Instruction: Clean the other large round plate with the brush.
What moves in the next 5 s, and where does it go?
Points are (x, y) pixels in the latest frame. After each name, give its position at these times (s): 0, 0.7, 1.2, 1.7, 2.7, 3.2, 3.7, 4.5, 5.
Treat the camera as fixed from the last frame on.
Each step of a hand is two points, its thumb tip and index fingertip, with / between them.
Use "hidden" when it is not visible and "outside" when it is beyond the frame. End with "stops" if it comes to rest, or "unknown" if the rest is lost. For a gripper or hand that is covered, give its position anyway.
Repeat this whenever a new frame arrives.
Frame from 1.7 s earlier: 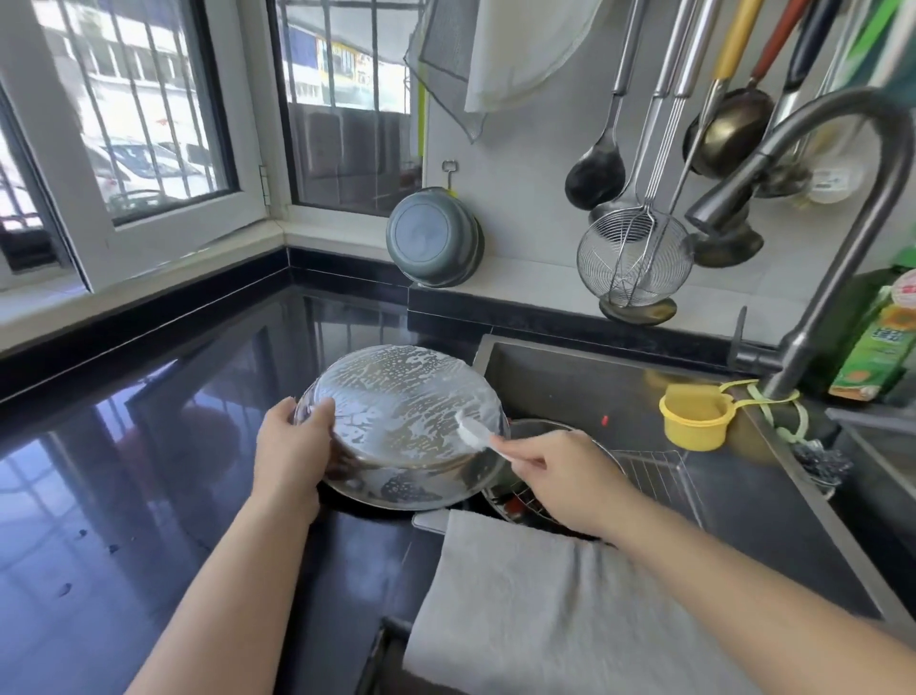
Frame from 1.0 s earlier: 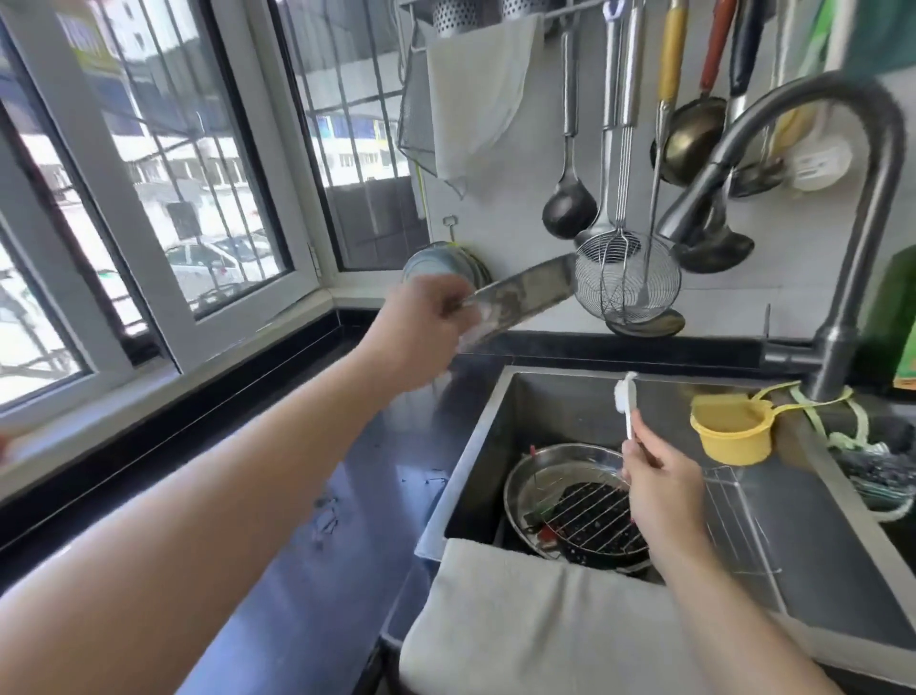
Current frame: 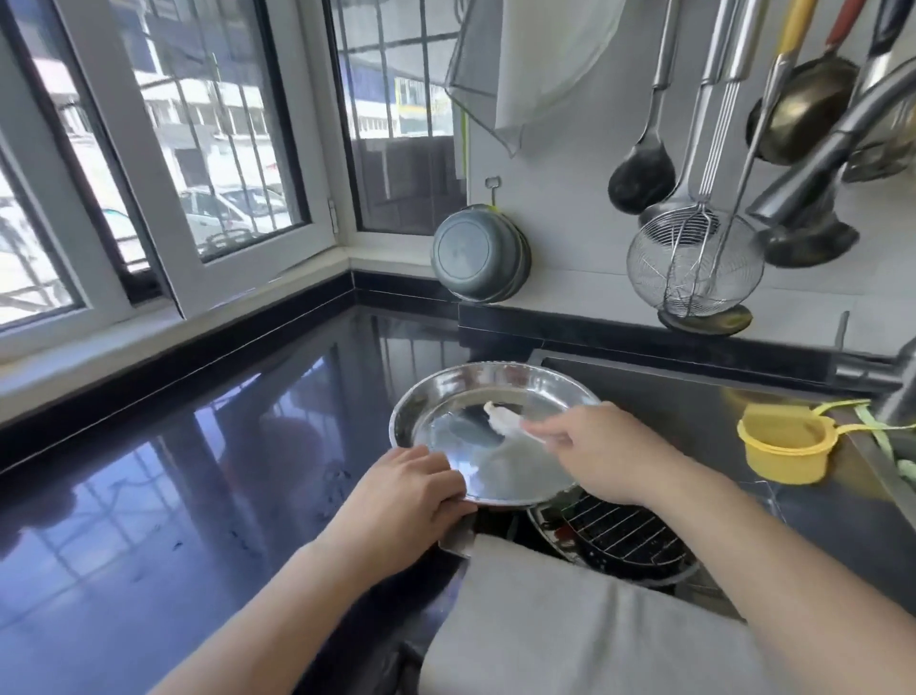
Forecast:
large round steel plate: (495, 433) (479, 440) (483, 435) (477, 437) (467, 428) stops
small white brush: (512, 424) (466, 397) (428, 428) (456, 415) (459, 471) (424, 450) (436, 400) (463, 397) (486, 402)
left hand: (476, 498)/(452, 503) (471, 496)/(463, 505) (469, 493)/(457, 504) (473, 495)/(456, 503) (453, 489)/(402, 461) (454, 486)/(401, 462) (447, 484)/(424, 461) (454, 485)/(423, 480) (458, 485)/(431, 476)
right hand: (550, 430)/(510, 417) (491, 399)/(466, 398) (463, 424)/(444, 429) (483, 424)/(455, 425) (503, 465)/(470, 466) (465, 452)/(429, 454) (470, 408)/(439, 403) (484, 401)/(488, 402) (521, 404)/(500, 408)

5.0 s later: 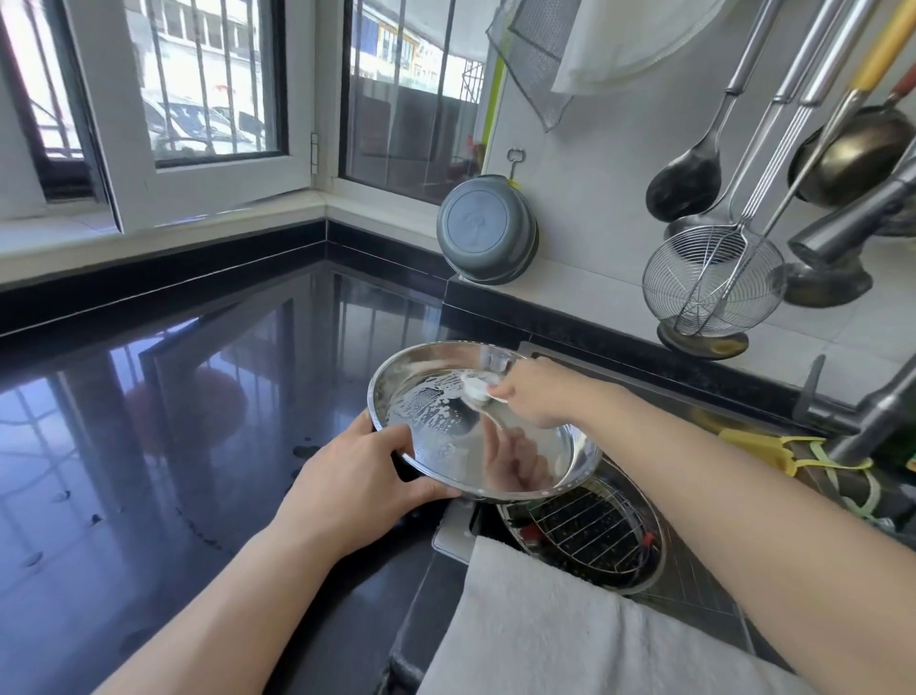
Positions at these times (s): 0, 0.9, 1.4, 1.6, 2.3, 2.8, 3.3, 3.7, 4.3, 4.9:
small white brush: (482, 390) (397, 415) (498, 376) (441, 429) (484, 445) (468, 472) (506, 457) (508, 408) (502, 395) (475, 419)
left hand: (471, 482)/(433, 466) (461, 478)/(429, 460) (463, 478)/(423, 467) (463, 482)/(424, 469) (462, 480)/(423, 453) (464, 482)/(427, 454) (466, 480)/(430, 449) (468, 479)/(427, 449) (468, 481)/(421, 458) (471, 489)/(431, 502)
right hand: (522, 398)/(494, 398) (442, 426)/(397, 417) (526, 389)/(507, 383) (478, 443)/(438, 442) (523, 445)/(496, 450) (496, 464)/(490, 491) (546, 439)/(515, 449) (544, 408)/(508, 404) (531, 414)/(509, 406) (517, 424)/(486, 415)

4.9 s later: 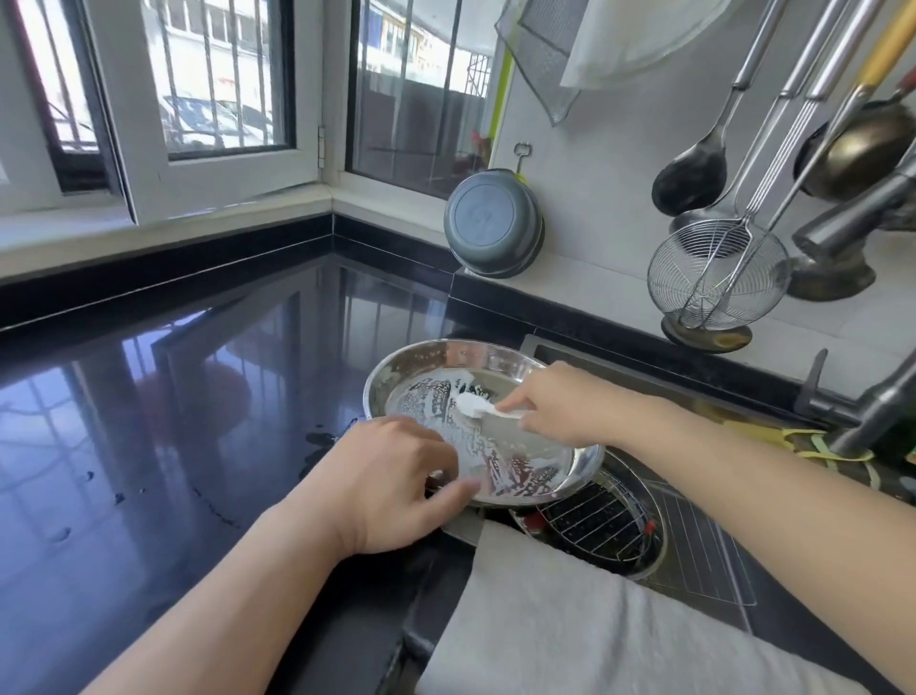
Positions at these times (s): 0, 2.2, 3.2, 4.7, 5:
large round steel plate: (484, 423) (470, 415) (467, 413) (475, 413) (475, 412)
small white brush: (482, 408) (555, 440) (513, 413) (438, 396) (574, 439)
left hand: (480, 473)/(440, 487) (502, 486)/(456, 476) (489, 480)/(460, 475) (493, 484)/(453, 477) (494, 486)/(450, 476)
right hand: (523, 414)/(492, 404) (597, 428)/(600, 444) (548, 412)/(559, 414) (477, 401)/(463, 403) (609, 413)/(594, 418)

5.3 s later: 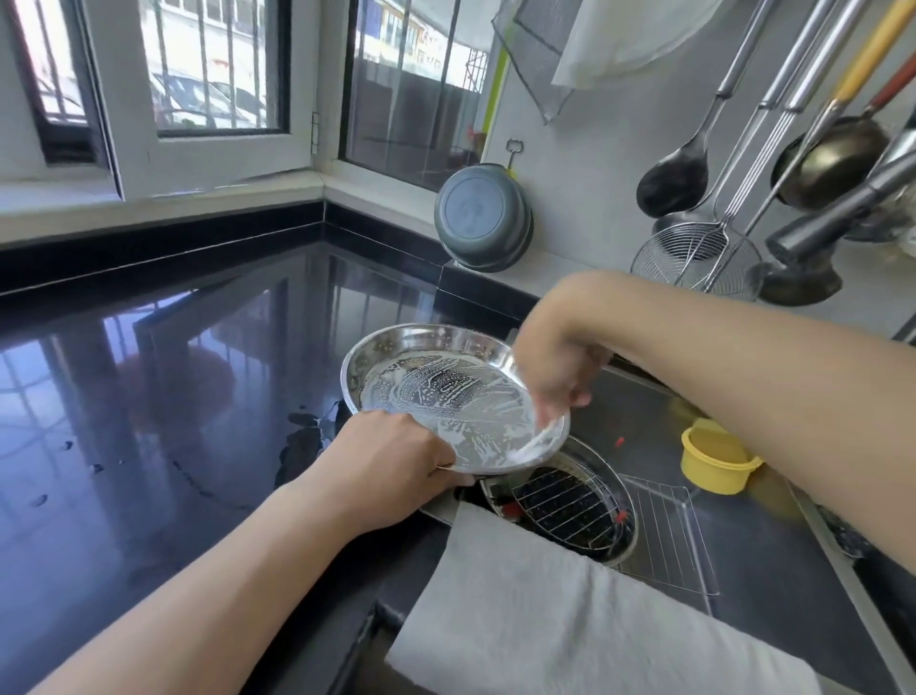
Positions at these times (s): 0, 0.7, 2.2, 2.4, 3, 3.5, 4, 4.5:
large round steel plate: (454, 398) (459, 399) (462, 415) (479, 420) (439, 417) (447, 418) (433, 405) (447, 416)
small white brush: (540, 441) (529, 452) (538, 472) (568, 414) (529, 468) (549, 407) (529, 426) (533, 399)
left hand: (475, 466)/(420, 459) (478, 476)/(462, 474) (482, 503)/(456, 504) (454, 481)/(435, 490) (454, 513)/(454, 497) (468, 510)/(438, 490) (328, 436)/(344, 440) (474, 522)/(404, 492)
right hand: (541, 407)/(559, 412) (549, 418)/(527, 434) (585, 431)/(557, 454) (600, 382)/(591, 381) (572, 428)/(545, 443) (579, 380)/(576, 383) (568, 391)/(548, 401) (566, 366)/(558, 371)

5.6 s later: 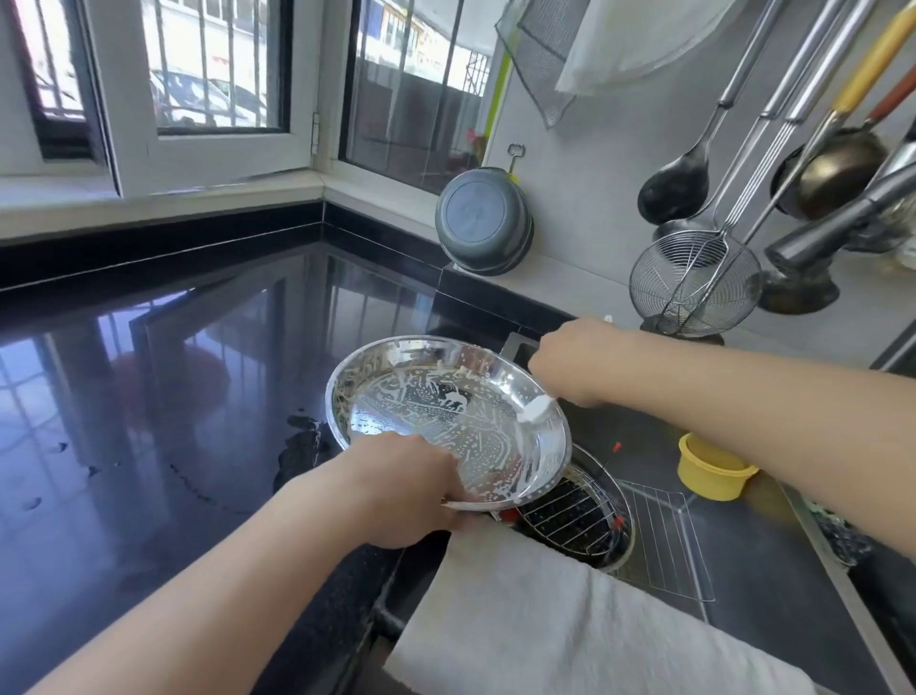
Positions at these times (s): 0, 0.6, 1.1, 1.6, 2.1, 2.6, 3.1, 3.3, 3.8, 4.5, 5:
small white brush: (538, 408) (542, 408) (529, 416) (506, 382) (535, 423) (435, 350) (445, 356) (475, 375) (409, 349) (404, 359) (379, 347)
left hand: (474, 524)/(465, 509) (323, 446)/(334, 450) (463, 527)/(463, 493) (469, 527)/(453, 507) (458, 513)/(423, 511) (458, 514)/(419, 510) (457, 518)/(446, 506) (458, 522)/(449, 510) (465, 516)/(438, 512) (455, 528)/(456, 510) (330, 412)/(353, 417)
right hand: (572, 369)/(565, 372) (578, 371)/(571, 377) (567, 374)/(550, 385) (536, 354)/(534, 357) (556, 378)/(547, 386) (480, 336)/(444, 332) (488, 351)/(455, 338) (519, 375)/(511, 377) (434, 328)/(440, 341) (431, 352)/(442, 364) (418, 386)/(412, 399)

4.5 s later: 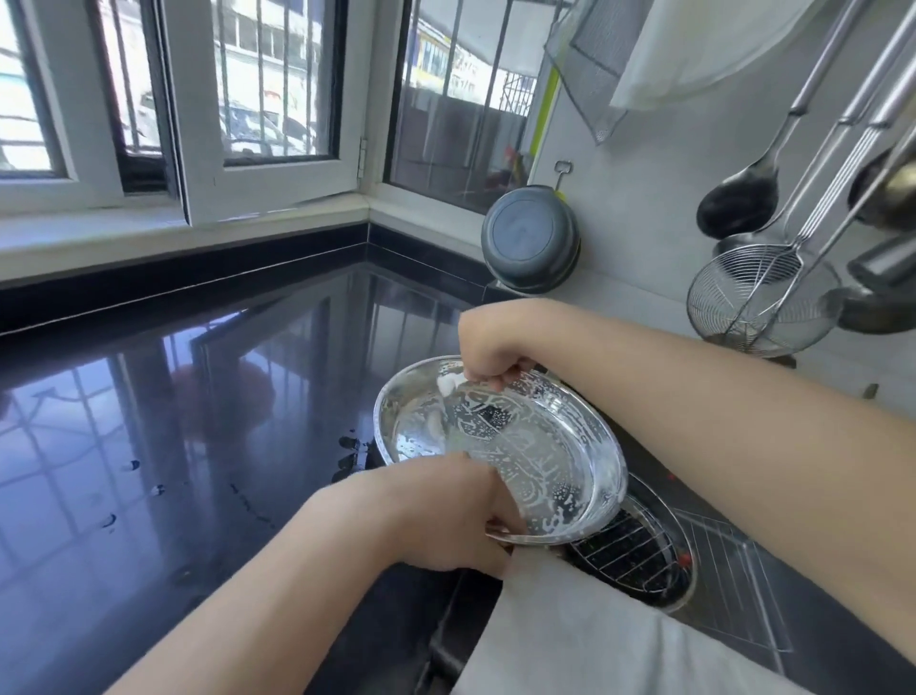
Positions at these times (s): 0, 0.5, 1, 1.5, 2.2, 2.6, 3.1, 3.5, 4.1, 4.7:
large round steel plate: (501, 449) (494, 450) (496, 448) (493, 448) (497, 444) (495, 444) (484, 424) (481, 425) (563, 410) (625, 454)
small white brush: (454, 381) (427, 369) (398, 409) (414, 459) (434, 487) (441, 516) (636, 411) (606, 459) (774, 496) (833, 505)
left hand: (513, 563)/(511, 542) (381, 435)/(404, 440) (373, 435)/(400, 413) (377, 423)/(397, 415) (372, 437)/(385, 397) (369, 435)/(391, 393) (406, 419)/(413, 402) (487, 505)/(455, 496) (486, 492)/(540, 477) (553, 514)/(576, 520)
right hand: (481, 374)/(493, 386) (467, 409)/(460, 421) (433, 437)/(434, 457) (464, 478)/(495, 493) (516, 512)/(524, 528) (539, 533)/(539, 545) (687, 422)/(683, 445) (663, 475)/(642, 491) (822, 552)/(815, 576) (857, 555)/(849, 581)

